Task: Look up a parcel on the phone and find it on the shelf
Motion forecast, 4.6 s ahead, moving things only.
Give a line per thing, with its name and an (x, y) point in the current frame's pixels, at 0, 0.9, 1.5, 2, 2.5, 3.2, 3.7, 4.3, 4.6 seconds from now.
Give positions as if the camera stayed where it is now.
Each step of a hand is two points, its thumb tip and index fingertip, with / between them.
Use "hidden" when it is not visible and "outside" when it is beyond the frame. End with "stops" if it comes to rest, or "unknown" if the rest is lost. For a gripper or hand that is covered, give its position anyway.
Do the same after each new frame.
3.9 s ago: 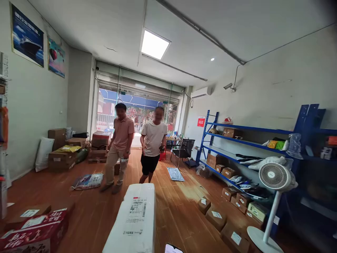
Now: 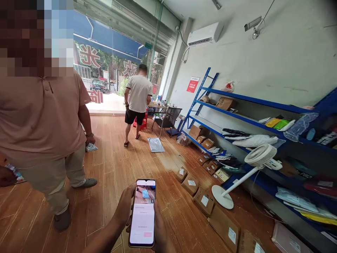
smartphone: (143, 213) (139, 216) (126, 221) (128, 221) (137, 216) (140, 211) (141, 208) (142, 203) (142, 202)
left hand: (141, 182)/(143, 196) (127, 246)/(132, 202) (105, 252)/(119, 203) (109, 250)/(120, 202) (127, 230)/(132, 198) (132, 226)/(134, 197) (131, 230)/(133, 195) (134, 223)/(132, 190) (135, 221)/(128, 192)
right hand: (156, 199)/(131, 208) (156, 204)/(147, 193) (119, 238)/(137, 199) (138, 208)/(136, 201) unknown

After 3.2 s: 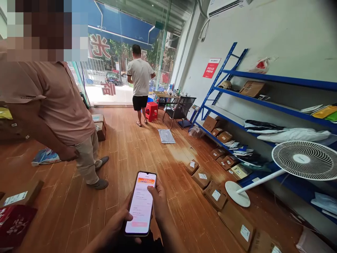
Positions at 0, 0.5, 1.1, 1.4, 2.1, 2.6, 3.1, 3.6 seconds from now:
smartphone: (141, 203) (142, 201) (144, 195) (144, 194) (145, 195) (143, 197) stops
left hand: (132, 218)/(138, 188) (130, 221)/(136, 185) (134, 215)/(136, 181) (134, 213)/(132, 182) (136, 214)/(133, 184) (134, 214)/(135, 183) (133, 214)/(139, 182) (134, 207)/(140, 182)
right hand: (148, 185)/(146, 182) (149, 185)/(144, 182) (141, 205)/(145, 184) (146, 201)/(145, 184) unknown

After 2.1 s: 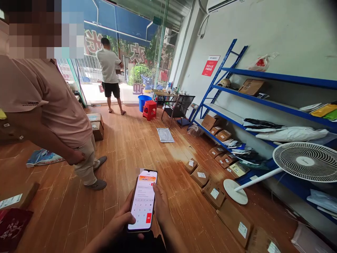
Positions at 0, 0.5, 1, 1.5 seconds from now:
left hand: (132, 222)/(130, 188) (131, 222)/(132, 187) (130, 223)/(137, 186) (130, 215)/(138, 186)

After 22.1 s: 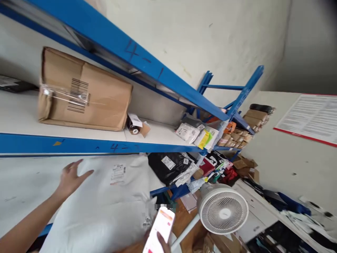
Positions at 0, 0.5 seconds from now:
left hand: (91, 172)/(91, 167) (105, 211)/(117, 192)

